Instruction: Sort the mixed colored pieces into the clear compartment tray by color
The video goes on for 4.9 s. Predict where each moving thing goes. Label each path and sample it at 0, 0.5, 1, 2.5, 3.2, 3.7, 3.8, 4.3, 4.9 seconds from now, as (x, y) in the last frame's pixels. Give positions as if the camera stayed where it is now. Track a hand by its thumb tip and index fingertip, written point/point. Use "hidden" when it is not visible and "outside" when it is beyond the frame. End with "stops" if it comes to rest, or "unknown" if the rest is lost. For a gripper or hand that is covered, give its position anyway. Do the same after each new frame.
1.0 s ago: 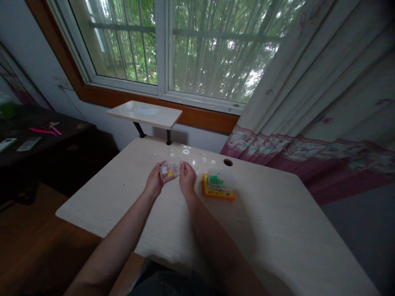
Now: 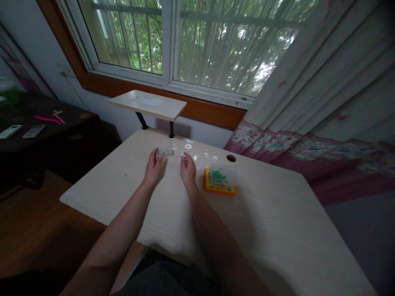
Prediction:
small clear plastic box: (168, 155) (173, 156) (171, 153) (158, 154) stops
clear hinged box for green beads: (222, 174) (222, 174) (222, 174) (222, 174) (222, 174) (223, 173) (222, 173) (208, 167) (182, 168)
green beads: (217, 175) (217, 175) (217, 175) (217, 175) (217, 175) (217, 175) (216, 175) (203, 170) (177, 168)
left hand: (162, 156)/(159, 150) (170, 163)/(167, 152) (167, 161)/(164, 148) (150, 151)/(147, 153) (155, 159)/(144, 151) (149, 158)/(137, 146) (149, 158)/(137, 144) (186, 178)/(178, 156) (177, 169)/(175, 159)
right hand: (183, 158)/(184, 153) (183, 158)/(184, 153) (183, 159)/(183, 153) (183, 161)/(183, 154) (177, 156)/(175, 148) (225, 182)/(225, 161) (223, 184)/(222, 162) (208, 179)/(207, 157) (185, 172)/(178, 164)

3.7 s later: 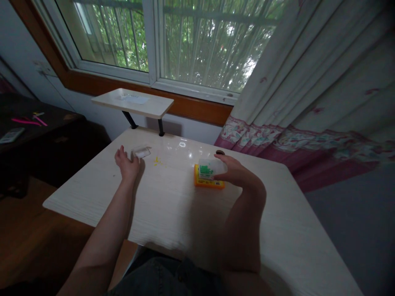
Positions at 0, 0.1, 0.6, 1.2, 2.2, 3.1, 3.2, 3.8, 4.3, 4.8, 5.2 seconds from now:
clear hinged box for green beads: (211, 168) (210, 168) (196, 163) (170, 165) (167, 167) (171, 168) (170, 168) (170, 161) (166, 161) (151, 154) (154, 154)
green beads: (206, 170) (205, 170) (191, 165) (166, 165) (165, 167) (169, 170) (168, 169) (167, 164) (163, 166) (148, 158) (153, 159)
left hand: (138, 157)/(125, 145) (138, 157)/(125, 144) (174, 174)/(166, 153) (165, 166)/(164, 156) (161, 162)/(161, 153) unknown
right hand: (213, 176)/(213, 155) (212, 178)/(210, 157) (196, 174)/(195, 153) (172, 169)/(165, 161) (167, 163)/(166, 165) (173, 157)/(173, 160) (175, 155)/(174, 158) (187, 148)/(182, 146) (183, 149)/(183, 143) (184, 147)/(184, 140) (187, 146)/(186, 142)

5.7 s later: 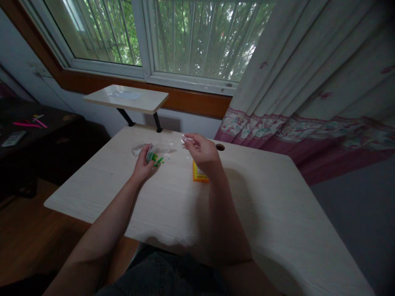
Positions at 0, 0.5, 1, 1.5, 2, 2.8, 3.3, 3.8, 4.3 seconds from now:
clear hinged box for green beads: (156, 152) (161, 154) (145, 150) (103, 146) (120, 149) (144, 145) stops
clear hinged box for pale beads: (207, 167) (207, 167) (207, 167) (207, 167) (207, 167) (207, 165) (171, 161) (157, 159) (160, 162)
left hand: (153, 161)/(151, 145) (161, 163)/(159, 146) (155, 156)/(134, 139) (112, 146)/(97, 145) (128, 151)/(111, 145) (140, 155)/(133, 146) (161, 168)/(162, 150) (159, 162)/(160, 158) (160, 167)/(163, 158)
right hand: (184, 140)/(183, 136) (185, 141)/(183, 138) (191, 140)/(189, 137) (215, 144)/(213, 142) (214, 155)/(213, 149) (213, 175)/(209, 157) (179, 172)/(176, 153) (163, 164)/(160, 158) (172, 151)/(168, 152)

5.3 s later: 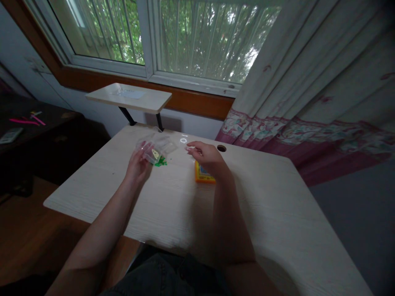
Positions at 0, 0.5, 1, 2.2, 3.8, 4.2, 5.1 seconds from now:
clear hinged box for pale beads: (155, 150) (158, 147) (162, 154) (133, 146) (145, 142) stops
clear hinged box for blue beads: (205, 169) (205, 169) (205, 169) (205, 169) (205, 162) (175, 160) (162, 157)
blue beads: (209, 169) (209, 169) (209, 169) (209, 169) (200, 161) (169, 159) (162, 157)
left hand: (144, 149)/(145, 143) (159, 157)/(150, 143) (164, 164)/(159, 147) (135, 146)/(126, 142) (139, 151)/(132, 146) (168, 167)/(168, 151) (165, 161)/(163, 155)
right hand: (189, 148)/(186, 147) (192, 149)/(188, 147) (192, 149)/(189, 148) (208, 147)/(205, 145) (204, 169)/(207, 160) (178, 168)/(178, 156) (170, 159)/(165, 154)

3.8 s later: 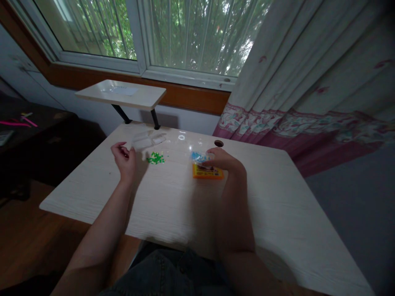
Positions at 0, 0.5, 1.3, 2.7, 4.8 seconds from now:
clear hinged box for blue beads: (202, 158) (170, 157) (157, 154) (161, 154) hidden
blue beads: (197, 156) (166, 156) (158, 154) (161, 155) hidden
left hand: (135, 149)/(127, 144) (165, 164)/(165, 148) (162, 158)/(160, 152) (145, 150)/(159, 147) unknown
right hand: (202, 165)/(204, 156) (175, 164)/(175, 152) (166, 156)/(161, 151) (178, 141)/(176, 142) (180, 148)/(179, 147)

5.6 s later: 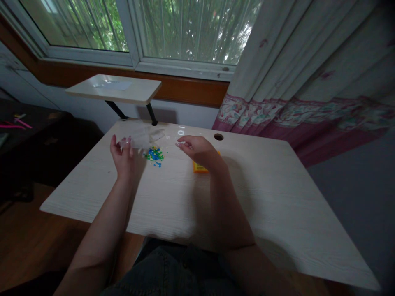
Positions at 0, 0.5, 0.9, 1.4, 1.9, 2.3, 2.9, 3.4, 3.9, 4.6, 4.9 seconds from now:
clear hinged box for blue beads: (133, 141) (124, 135) (128, 134) (132, 132) stops
yellow hinged box: (201, 166) (201, 166) (201, 166) (201, 166) (207, 163) (195, 155) (186, 153) (163, 154) (159, 155) (157, 143) (158, 137)
left hand: (128, 142)/(116, 136) (116, 139)/(119, 136) unknown
right hand: (179, 144)/(177, 143) (179, 144)/(177, 143) (180, 144)/(179, 143) (203, 159)/(201, 144) (198, 169)/(200, 153) (189, 150)/(200, 143) (183, 161)/(187, 146) (164, 167)/(164, 143) (157, 163)/(161, 149) (181, 132)/(179, 133) (186, 129)/(184, 129)

